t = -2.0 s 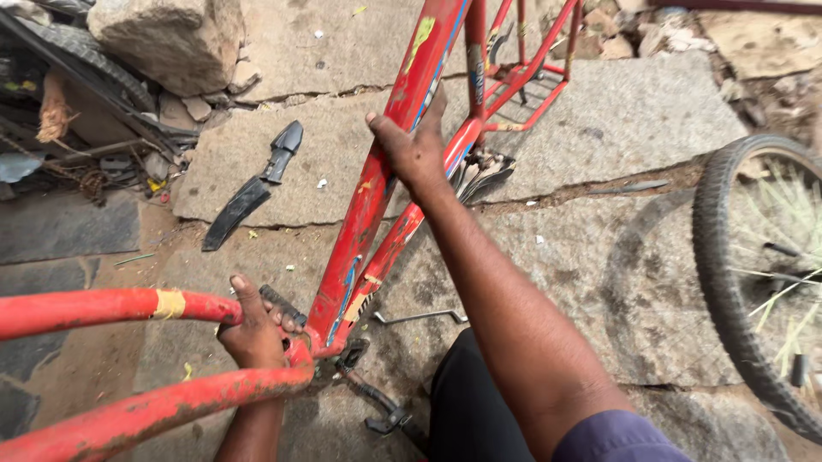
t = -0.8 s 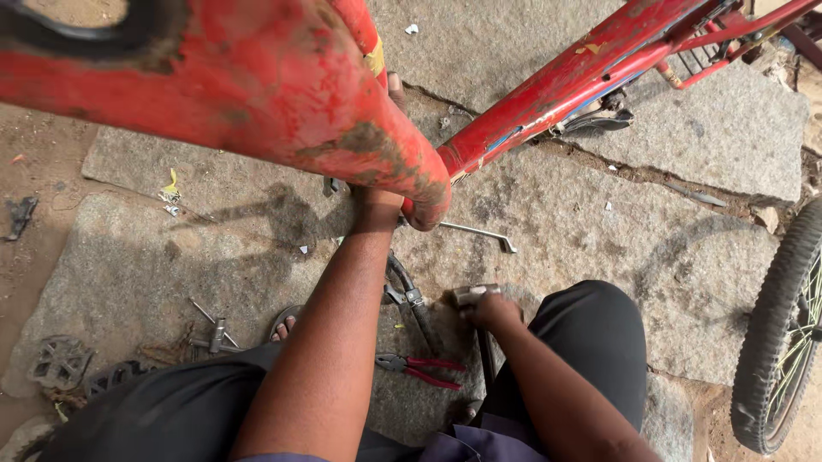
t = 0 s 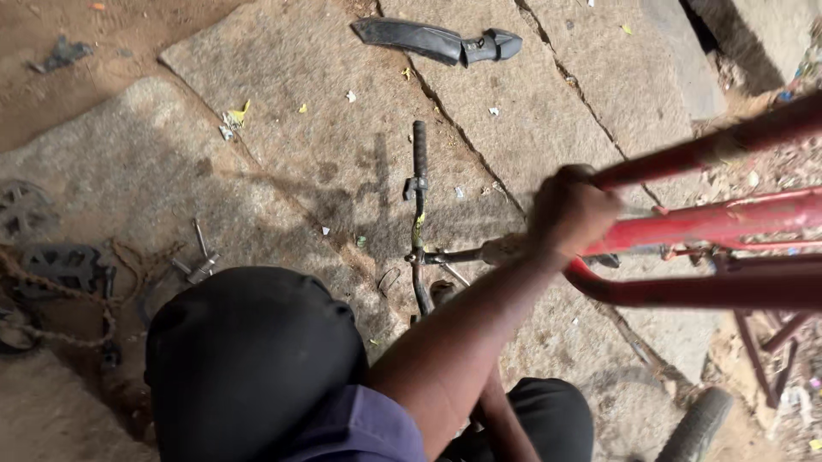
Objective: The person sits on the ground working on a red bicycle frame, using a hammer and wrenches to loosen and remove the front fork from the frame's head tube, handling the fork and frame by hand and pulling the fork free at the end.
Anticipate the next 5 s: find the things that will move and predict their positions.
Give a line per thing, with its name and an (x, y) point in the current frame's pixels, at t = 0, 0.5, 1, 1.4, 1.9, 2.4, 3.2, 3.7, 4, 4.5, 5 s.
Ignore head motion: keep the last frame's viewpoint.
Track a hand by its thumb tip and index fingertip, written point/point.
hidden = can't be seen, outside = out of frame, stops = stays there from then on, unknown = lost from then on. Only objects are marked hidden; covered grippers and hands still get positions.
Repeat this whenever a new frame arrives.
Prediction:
red bicycle frame with fork: (706, 225) (703, 217) (658, 193) (657, 221) (639, 248) (639, 253) (650, 277) (634, 288) (626, 288) (604, 268) (574, 244)
hammer with wooden handle: (503, 254) (539, 234) (424, 257) (525, 225) (420, 287) (506, 252) (425, 271) (422, 308) (435, 343) (413, 367) (413, 367)
black handlebar with stem: (417, 254) (408, 251) (390, 255) (379, 262) (374, 247) (378, 250) (385, 257) (345, 286) stops
left hand: (611, 192)/(602, 203) (650, 207)/(632, 214) (604, 202)/(586, 214) (621, 223)/(603, 227) (602, 229)/(591, 226) (612, 236)/(597, 233) (611, 255)/(599, 253) (602, 261)/(589, 260) (597, 258)/(586, 258) (555, 225)/(546, 223) (447, 199)/(441, 214)
right hand: (457, 336)/(454, 336) (539, 275)/(561, 271) (536, 243)/(559, 239) (544, 249)/(567, 246) (528, 255)/(553, 250) (550, 255)/(579, 254) (564, 259)/(585, 264) (560, 240)/(586, 252) (545, 236)/(577, 232) (596, 290)/(666, 272) (573, 265)/(603, 231)

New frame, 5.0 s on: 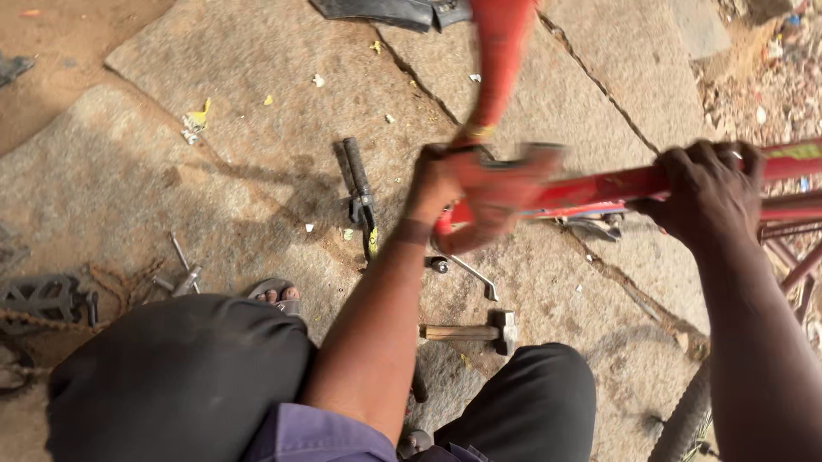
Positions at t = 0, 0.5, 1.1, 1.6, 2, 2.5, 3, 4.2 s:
red bicycle frame with fork: (629, 184) (549, 188) (537, 179) (535, 179) (537, 179) (533, 184) (527, 188) (514, 180)
black handlebar with stem: (371, 244) (371, 244) (371, 244) (382, 280) (377, 265) (363, 300) (302, 328) (283, 303)
left hand: (484, 150)/(477, 169) (423, 160)/(405, 171) (400, 294)/(390, 272) (394, 268)/(352, 266) (394, 251)/(357, 257) (372, 271)/(349, 263) (304, 276)/(277, 293) (260, 255)/(294, 253)
right hand: (625, 208)/(657, 166) (571, 204)/(587, 168) (565, 179)/(575, 156) (565, 181)/(579, 154) (561, 184)/(579, 163) (559, 179)/(571, 160) (554, 182)/(565, 163) (530, 189)/(546, 157)

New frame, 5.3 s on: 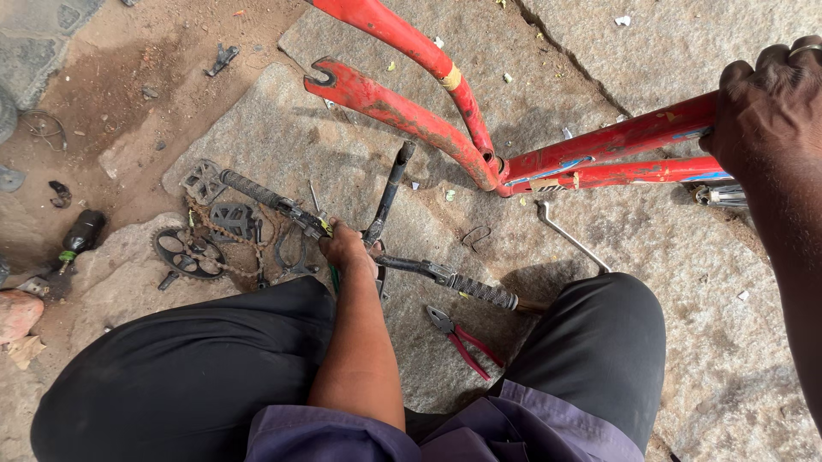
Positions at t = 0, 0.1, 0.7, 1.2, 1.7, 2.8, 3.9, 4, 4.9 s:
red bicycle frame with fork: (681, 122) (681, 121) (682, 122) (686, 121) (692, 122) (674, 125) (627, 157) (645, 147) (635, 145)
black handlebar with stem: (366, 250) (367, 250) (371, 248) (381, 238) (374, 214) (302, 204) (257, 219) stops
left hand: (331, 216)/(334, 231) (330, 218)/(333, 233) (334, 214)/(339, 229) (346, 206)/(348, 225) (349, 179)/(350, 193) (254, 174)/(281, 183) (323, 143)/(370, 135) (325, 143)/(364, 150) (289, 126)/(344, 138)
right hand: (709, 142)/(756, 83) (708, 144)/(758, 85) (709, 147)/(759, 89) (713, 145)/(764, 88) (717, 149)/(766, 84) (699, 148)/(744, 100) (654, 136)/(670, 114) (646, 130)/(663, 115) (668, 136)/(679, 110)

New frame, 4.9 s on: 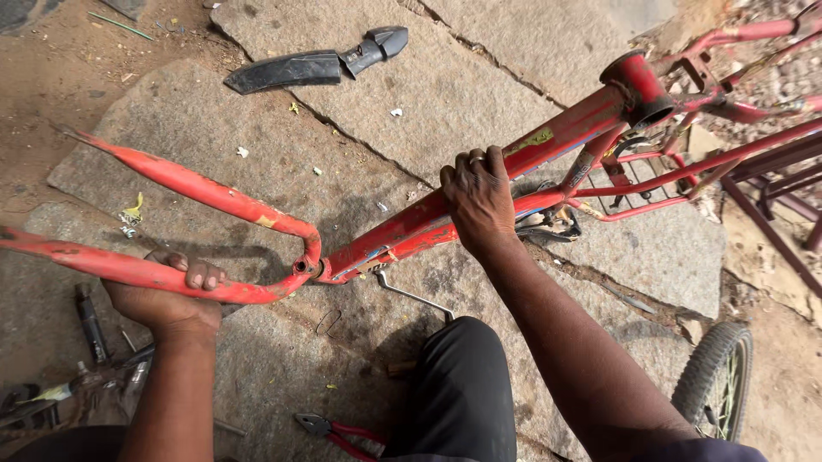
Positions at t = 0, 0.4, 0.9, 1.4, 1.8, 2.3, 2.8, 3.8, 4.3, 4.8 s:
red bicycle frame with fork: (437, 205) (357, 229) (312, 246) (405, 242) (398, 243) (352, 294) (331, 291) (297, 308) (277, 324) (241, 344)
left hand: (81, 269)/(161, 263) (56, 253)/(126, 269) (31, 277)/(106, 280) (196, 320)/(202, 321) (153, 289)/(163, 308) (146, 283)/(141, 300) (173, 283)/(166, 308) (205, 302)/(199, 305) (188, 322)/(180, 312) (177, 330)/(172, 316)
right hand: (457, 192)/(457, 172) (415, 219)/(416, 195) (396, 248)/(395, 210) (443, 276)/(447, 243) (433, 279)/(428, 273) (406, 380)/(421, 358) (412, 371)/(405, 350) (301, 383)/(297, 376) (306, 391)/(298, 380) (330, 433)/(331, 430)

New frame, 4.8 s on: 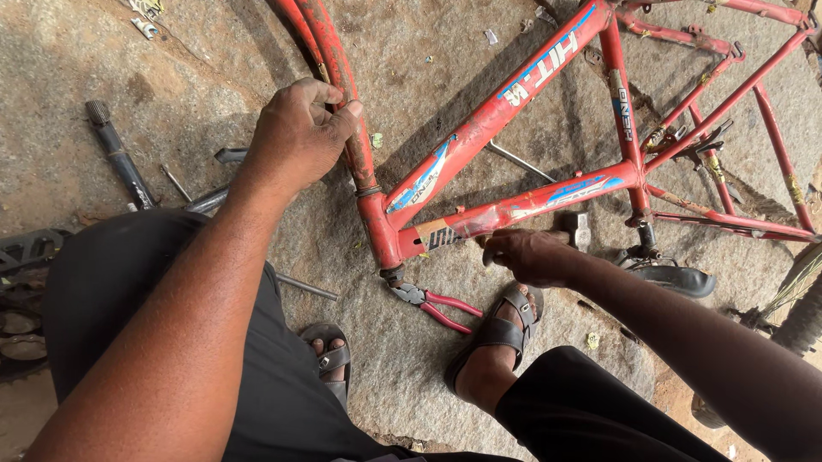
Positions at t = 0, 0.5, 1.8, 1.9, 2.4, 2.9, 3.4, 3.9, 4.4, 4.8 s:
left hand: (360, 110)/(335, 97) (359, 114)/(333, 95) (377, 220)/(375, 207) (371, 207)/(371, 209) (382, 154)/(378, 141) (475, 283)/(484, 245) (467, 277)/(462, 260) (454, 269)/(437, 243) (427, 149)/(427, 132) (412, 151)/(410, 143)
right hand: (492, 266)/(489, 264) (477, 243)/(470, 228) (569, 292)/(569, 289) (568, 312)/(569, 308) (524, 277)/(516, 262) (493, 272)/(472, 236) (482, 269)/(470, 274) (475, 295)/(471, 295) (569, 332)/(568, 328) (571, 339)/(570, 331)

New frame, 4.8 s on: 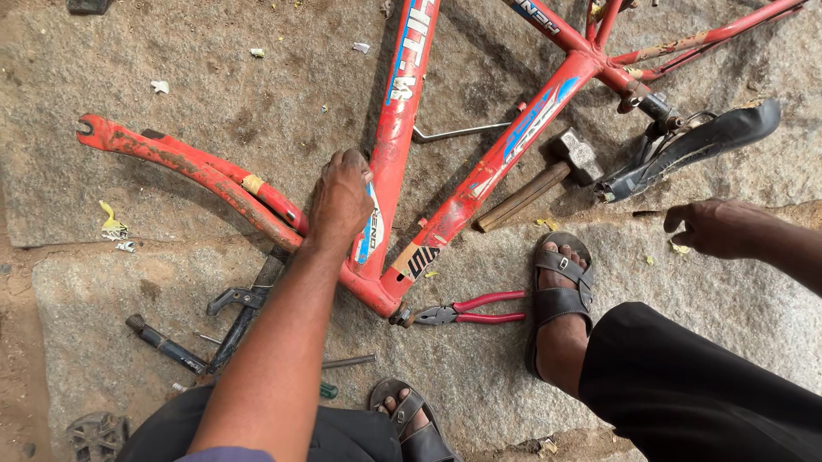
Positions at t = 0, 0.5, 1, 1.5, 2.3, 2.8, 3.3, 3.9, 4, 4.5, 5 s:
left hand: (367, 173)/(362, 168) (331, 212)/(332, 208) (343, 191)/(331, 186) (378, 201)/(366, 187) (382, 178)/(377, 193) (389, 192)/(389, 188) (371, 259)/(353, 230) (368, 245)/(344, 244) (367, 222)/(343, 234) (379, 208)/(350, 228) (368, 199)/(361, 203)
right hand: (665, 238)/(662, 228) (672, 230)/(664, 225) (676, 232)/(667, 223) (671, 232)/(666, 223) (677, 231)/(677, 222) (693, 228)/(681, 225) (688, 243)/(681, 229) (666, 245)/(666, 234) (664, 245)/(661, 235) (662, 246)/(660, 235) (653, 248)/(651, 238)

